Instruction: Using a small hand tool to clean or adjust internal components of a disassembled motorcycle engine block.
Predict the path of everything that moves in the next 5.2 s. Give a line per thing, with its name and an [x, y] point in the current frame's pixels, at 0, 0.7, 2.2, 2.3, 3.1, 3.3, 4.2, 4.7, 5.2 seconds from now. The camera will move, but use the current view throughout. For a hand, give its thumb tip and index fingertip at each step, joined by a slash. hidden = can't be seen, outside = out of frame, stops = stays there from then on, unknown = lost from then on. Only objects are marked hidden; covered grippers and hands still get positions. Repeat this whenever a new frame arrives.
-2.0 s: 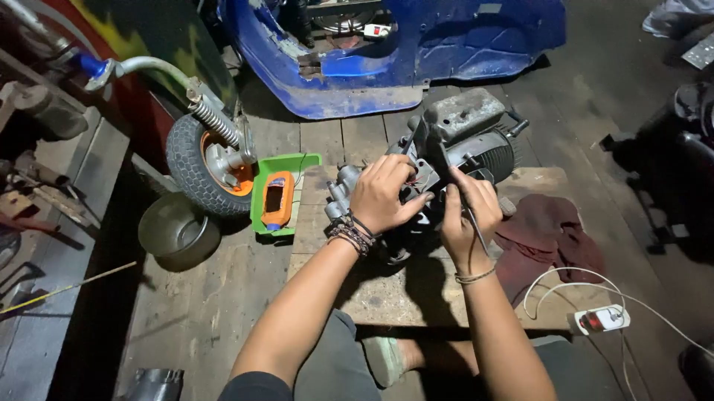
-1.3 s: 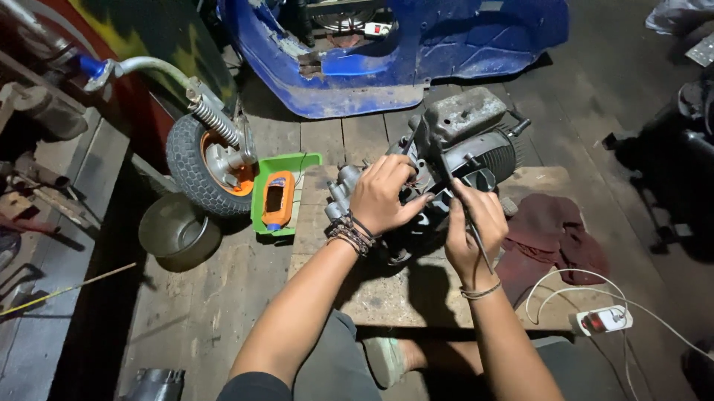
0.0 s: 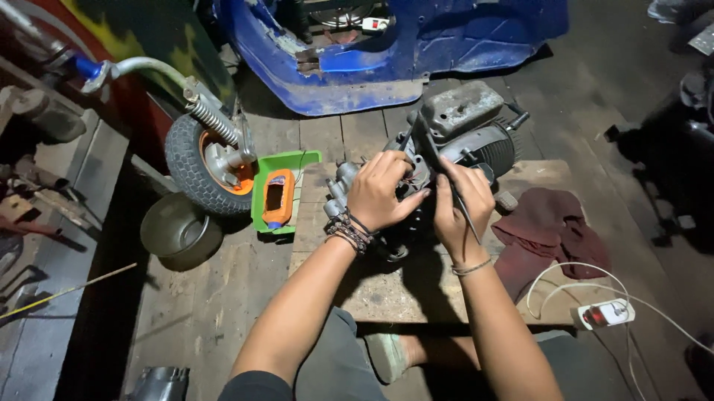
black flat paintbrush: [447, 178] [453, 197] [451, 191] [453, 198] [447, 177] [444, 180] [447, 176] [453, 182] [454, 180]
right hand: [443, 173]/[440, 158] [449, 189]/[446, 173] [448, 182]/[444, 168] [448, 191]/[446, 176] [445, 173]/[441, 159] [444, 179]/[441, 165] [443, 171]/[438, 159] stops

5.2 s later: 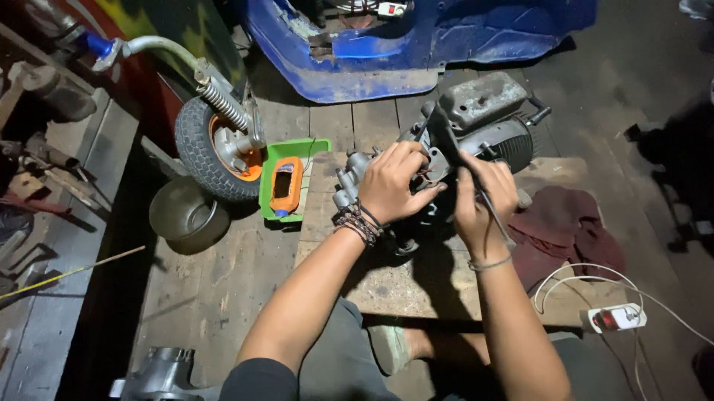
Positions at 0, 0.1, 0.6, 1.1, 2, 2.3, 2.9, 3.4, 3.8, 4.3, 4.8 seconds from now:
black flat paintbrush: [471, 176] [463, 172] [463, 170] [461, 167] [470, 179] [473, 192] [474, 189] [474, 183] [476, 183] [530, 198] [485, 177]
left hand: [441, 182]/[422, 169] [439, 185]/[421, 169] [440, 185]/[421, 169] [440, 186]/[421, 170] [438, 188]/[421, 171] [440, 187]/[421, 172] [439, 187]/[425, 171] [432, 186]/[423, 174] [430, 177]/[418, 174] [403, 156]/[414, 155] [413, 169]/[416, 173]
right hand: [464, 165]/[460, 152] [457, 161]/[454, 146] [457, 161]/[454, 147] [457, 158]/[454, 144] [461, 168]/[457, 152] [470, 185]/[466, 166] [468, 179]/[462, 162] [468, 174]/[464, 158] [471, 176]/[465, 160] [527, 184]/[516, 172] [487, 175]/[491, 171]

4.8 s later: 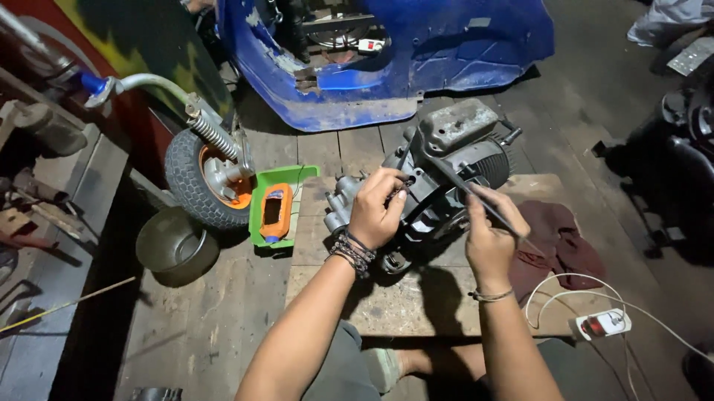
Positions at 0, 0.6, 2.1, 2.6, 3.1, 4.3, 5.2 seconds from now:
black flat paintbrush: [469, 193] [463, 210] [435, 243] [512, 203] [573, 163] [493, 265] [487, 252]
left hand: [402, 188]/[404, 192] [406, 190]/[406, 194] [381, 177]/[383, 175] [421, 203]/[412, 187] [454, 213]/[459, 180] [425, 198]/[423, 179] [427, 209]/[425, 184]
right hand: [471, 192]/[474, 188] [453, 200]/[449, 196] [427, 240]/[422, 229] [501, 184]/[496, 169] [572, 156]/[566, 145] [495, 259]/[490, 250] [487, 256]/[480, 252]

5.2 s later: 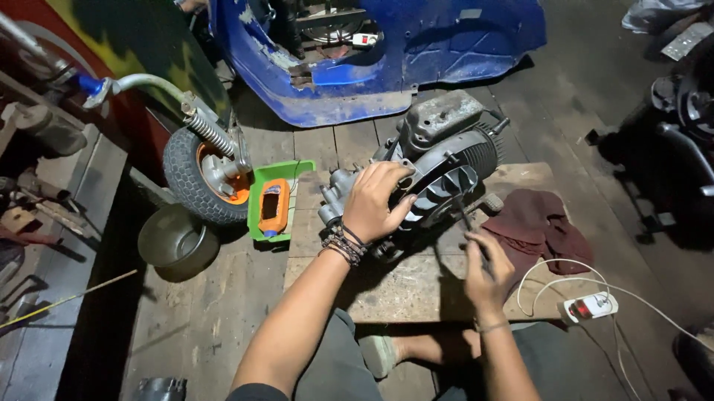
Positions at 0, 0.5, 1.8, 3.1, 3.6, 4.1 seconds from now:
black flat paintbrush: [473, 237] [477, 222] [483, 235] [453, 251] [459, 240] [448, 247]
left hand: [414, 197]/[411, 173] [412, 195]/[409, 174] [414, 194]/[408, 172] [416, 194]/[409, 172] [414, 194]/[411, 171] [431, 218]/[438, 174]
right hand: [473, 240]/[466, 237] [479, 220]/[471, 216] [480, 231]/[477, 226] [445, 244]/[439, 240] [451, 231]/[445, 228] [438, 240]/[435, 243]

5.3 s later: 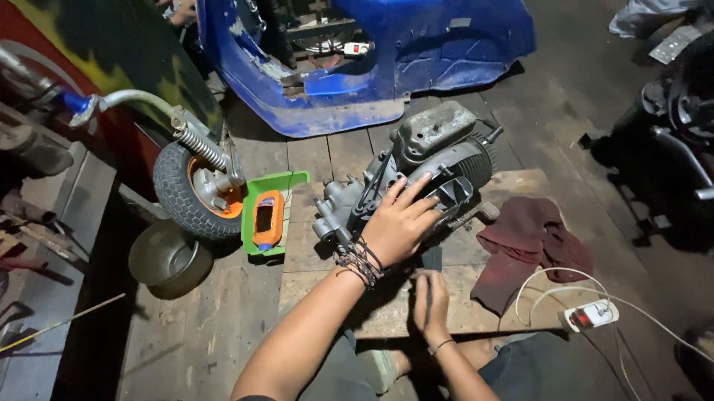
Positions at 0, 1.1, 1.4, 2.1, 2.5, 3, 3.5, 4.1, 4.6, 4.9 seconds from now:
black flat paintbrush: [431, 276] [470, 266] [460, 239] [466, 243] [457, 228] [489, 250] [479, 243] [503, 250] [477, 250] [475, 228]
left hand: [424, 220]/[437, 215] [436, 223]/[437, 209] [434, 224]/[439, 206] [424, 219]/[433, 174] [424, 223]/[434, 178] [422, 224]/[428, 178] stops
right hand: [423, 276]/[415, 277] [470, 245]/[456, 248] [453, 235]/[442, 231] [460, 246]/[484, 219] [450, 223]/[454, 201] [490, 247]/[493, 226] [479, 247]/[483, 224] [496, 241]/[494, 224] [474, 249]/[469, 235] [483, 236]/[477, 220]

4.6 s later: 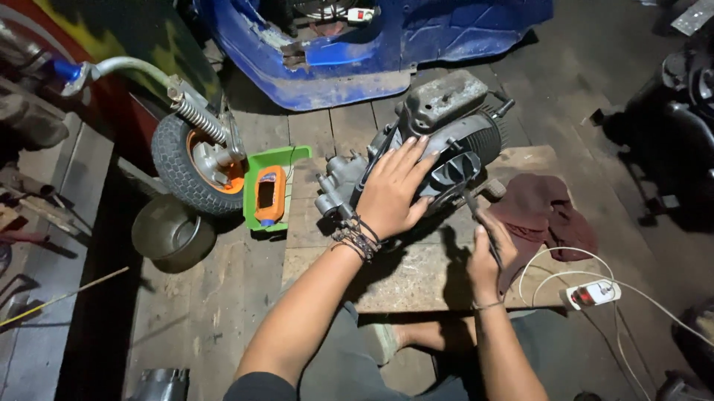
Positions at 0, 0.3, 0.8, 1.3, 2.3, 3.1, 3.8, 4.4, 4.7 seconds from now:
black flat paintbrush: [484, 226] [483, 204] [502, 227] [480, 234] [486, 224] [448, 230] [483, 236] [456, 245] [447, 230]
left hand: [429, 197]/[436, 153] [428, 198]/[434, 153] [421, 197]/[435, 153] [415, 201]/[435, 152] [406, 202]/[414, 140] [401, 195]/[412, 144] stops
right hand: [481, 225]/[477, 210] [491, 211]/[486, 196] [500, 224]/[500, 213] [476, 229]/[473, 220] [483, 223]/[479, 218] [445, 228]/[440, 223] [486, 227]/[483, 217] [449, 238]/[459, 212] [440, 230]/[437, 222]

